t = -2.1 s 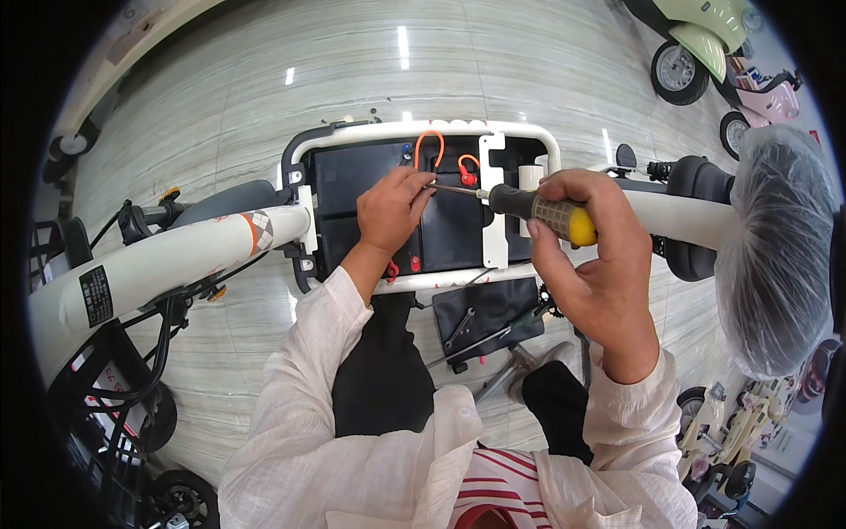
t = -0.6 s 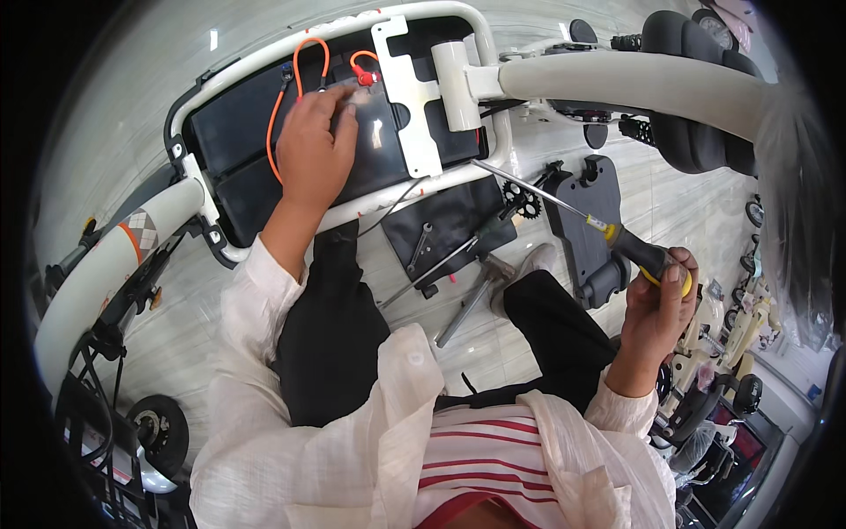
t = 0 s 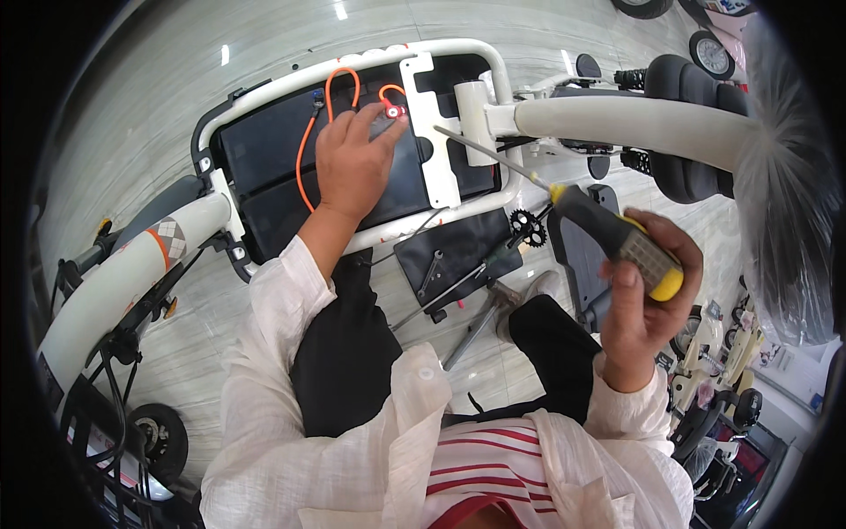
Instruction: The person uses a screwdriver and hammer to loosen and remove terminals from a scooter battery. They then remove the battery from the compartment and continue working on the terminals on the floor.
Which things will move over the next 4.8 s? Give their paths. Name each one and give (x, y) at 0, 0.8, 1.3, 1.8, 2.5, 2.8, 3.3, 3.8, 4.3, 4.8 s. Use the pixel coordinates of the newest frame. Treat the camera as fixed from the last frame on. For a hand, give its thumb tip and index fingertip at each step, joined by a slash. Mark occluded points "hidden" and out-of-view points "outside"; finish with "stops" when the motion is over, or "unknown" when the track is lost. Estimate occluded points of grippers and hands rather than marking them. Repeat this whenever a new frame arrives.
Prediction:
yellow and black screwdriver: (588, 218) (506, 128) (456, 80) (471, 64) (370, 37) (415, 45) (406, 75) (397, 77) (388, 78) (377, 69)
metal hammer: (481, 317) (481, 317) (481, 317) (481, 317) (475, 319) (493, 317) (516, 248) (558, 131) (551, 201) (502, 322)
left hand: (387, 141)/(404, 119) (389, 146)/(405, 123) (389, 146)/(403, 124) (486, 92)/outside (444, 35)/(417, 38) (459, 50)/(438, 53) (466, 74)/(446, 66) (467, 75)/(452, 69) (449, 72)/(435, 67) (437, 62)/(419, 60)
right hand: (622, 260)/(658, 224) (519, 142)/(549, 109) (447, 93)/(473, 49) (433, 109)/(485, 29) (471, 312)/(474, 319) (481, 304)/(483, 314) (549, 331)/(542, 316) (607, 260)/(581, 266) (540, 255)/(537, 261) (500, 301)/(497, 312)

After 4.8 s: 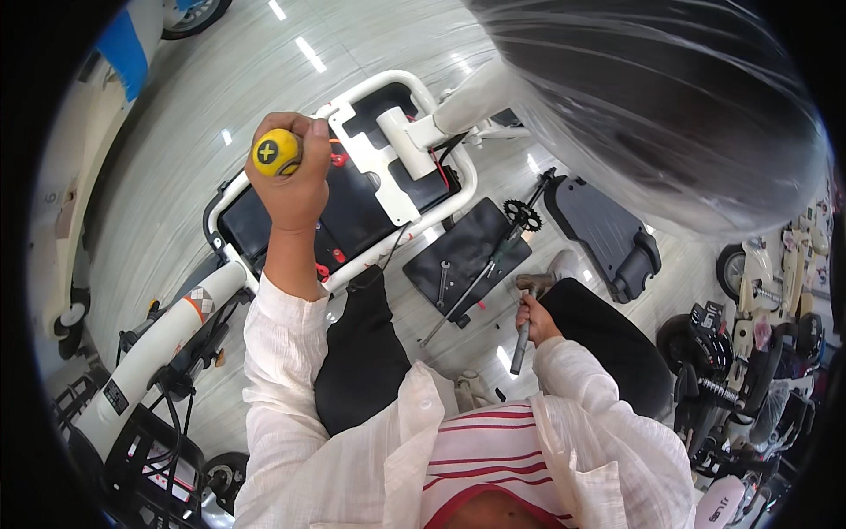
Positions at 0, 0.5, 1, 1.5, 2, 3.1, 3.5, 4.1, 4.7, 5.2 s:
yellow and black screwdriver: (278, 153) (287, 150) (294, 143) hidden hidden (277, 131) (280, 132) (319, 127) (293, 138) (316, 135)
metal hammer: (527, 312) (521, 303) (506, 306) stops
left hand: (315, 127)/(304, 131) (330, 121)/(317, 127) (342, 138)/(328, 107) (357, 116)/(340, 87) (353, 118)/(319, 98) (305, 155)/(301, 120) (286, 165)/(268, 146) (269, 198)/(268, 189) stops
right hand: (521, 292)/(520, 303) (512, 300)/(519, 304) (254, 164)/(258, 128) (246, 123)/(281, 125) (242, 139)/(280, 133) (239, 147)/(295, 101) (260, 150)/(290, 107) (322, 139)/(325, 104) (297, 141)/(300, 103) (319, 137)/(326, 101)

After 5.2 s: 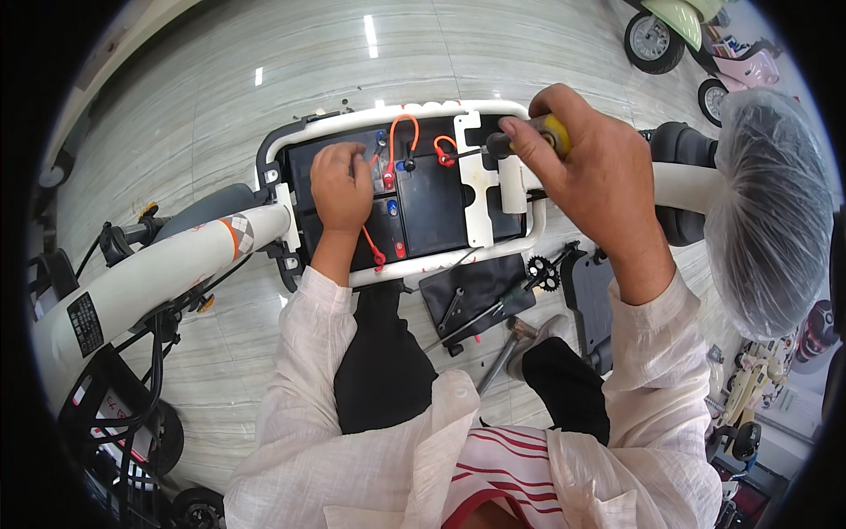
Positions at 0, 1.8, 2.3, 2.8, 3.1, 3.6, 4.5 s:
yellow and black screwdriver: (518, 140) (515, 144) (520, 148) (520, 147) (515, 149) (518, 153) (518, 159)
left hand: (358, 157)/(360, 150) (360, 156)/(363, 151) (361, 157)/(364, 151) (386, 158)/(387, 146) (440, 166)/(443, 152) stops
right hand: (523, 146)/(546, 121) (525, 151)/(543, 117) (526, 148)/(541, 112) (527, 159)/(545, 120) (536, 159)/(538, 111) (528, 169)/(544, 129) (533, 173)/(547, 132)

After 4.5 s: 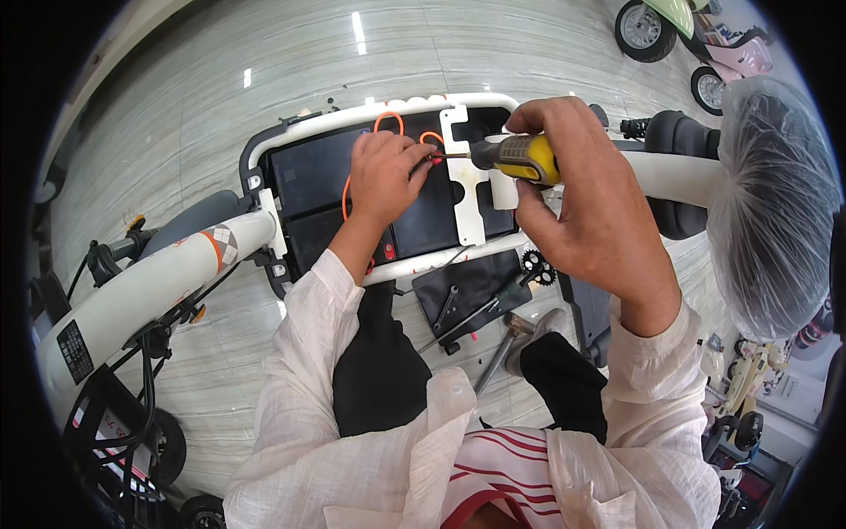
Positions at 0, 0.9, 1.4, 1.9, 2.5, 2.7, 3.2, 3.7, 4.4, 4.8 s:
yellow and black screwdriver: (502, 156) (504, 154) (510, 159) (508, 162) (511, 161) (508, 166) (510, 164) (512, 168) (516, 169) (565, 195)
right hand: (518, 170)/(532, 126) (526, 174)/(529, 126) (518, 169)/(540, 130) (524, 185)/(530, 136) (530, 182)/(536, 135) (512, 186)/(531, 136) (517, 178)/(539, 137) (528, 192)/(538, 144) (544, 201)/(543, 155) (595, 226)/(619, 190)

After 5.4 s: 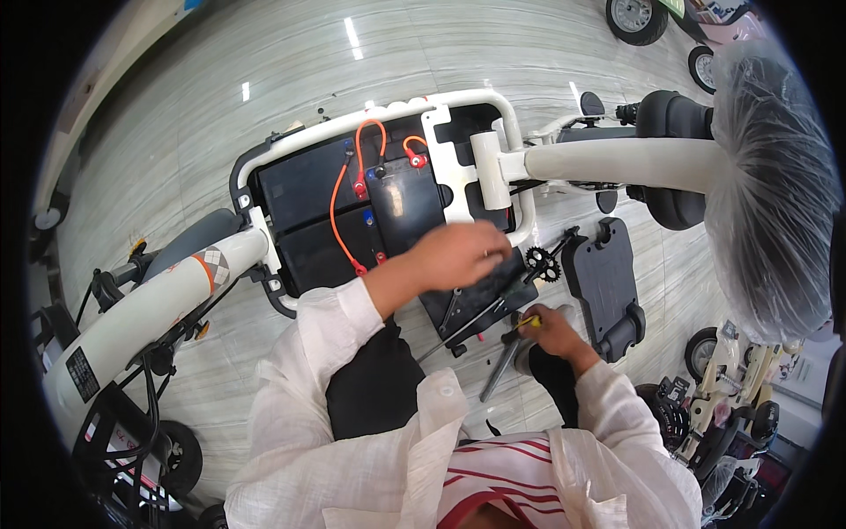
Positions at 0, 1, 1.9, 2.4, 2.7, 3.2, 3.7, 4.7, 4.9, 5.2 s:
yellow and black screwdriver: (524, 325) (501, 333) (501, 333) (501, 333) (501, 333) (501, 333) hidden hidden hidden hidden
long orange battery cable: (332, 214) (332, 214) hidden hidden hidden hidden hidden (329, 198) (318, 193) (310, 191)
short orange battery cable: (370, 122) (370, 122) (370, 122) (369, 123) (373, 123) (385, 128) (401, 139) (608, 402) (566, 374) (653, 409)
left hand: (494, 262)/(501, 255) (495, 299)/(509, 277) (379, 168)/(374, 155) (377, 183)/(373, 161) (377, 180)/(372, 162) (388, 165)/(369, 151) (362, 136)/(357, 149) (337, 224)/(341, 241) (344, 223)/(322, 228) (336, 227)/(310, 234)
right hand: (522, 330)/(527, 319) (483, 301)/(481, 310) (474, 311)/(477, 315) (542, 354)/(537, 332) (552, 360)/(553, 323) (538, 392)/(546, 349) (536, 397)/(544, 359) (531, 402)/(538, 369) (537, 403)/(548, 379) (544, 403)/(555, 378)

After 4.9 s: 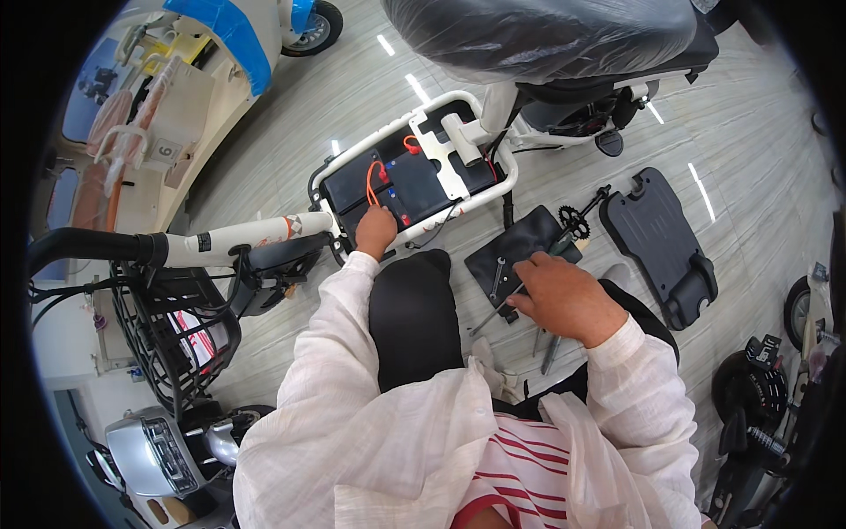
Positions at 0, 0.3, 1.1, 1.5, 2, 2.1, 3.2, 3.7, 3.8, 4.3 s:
long orange battery cable: (369, 189) (365, 190) (364, 169) (368, 161) hidden hidden (351, 156) hidden hidden hidden
short orange battery cable: (375, 165) (389, 149) (389, 149) (389, 149) hidden hidden (378, 139) (396, 135) (395, 132) (352, 112)
left hand: (391, 207)/(379, 215) (388, 213)/(373, 222) (341, 154)/(344, 152) (365, 138)/(363, 138) (398, 161)/(403, 148) (397, 158)/(399, 147) (317, 123)/(338, 138) (359, 100)/(366, 130) (356, 101)/(363, 131) (358, 118)/(365, 148)
right hand: (515, 300)/(530, 282) (522, 301)/(537, 281) (522, 299)/(531, 270) (522, 299)/(536, 277) (518, 297)/(533, 276) (517, 297)/(532, 276) (526, 297)/(533, 268) (528, 303)/(535, 269) (528, 302)/(538, 275) (457, 222)/(456, 196)

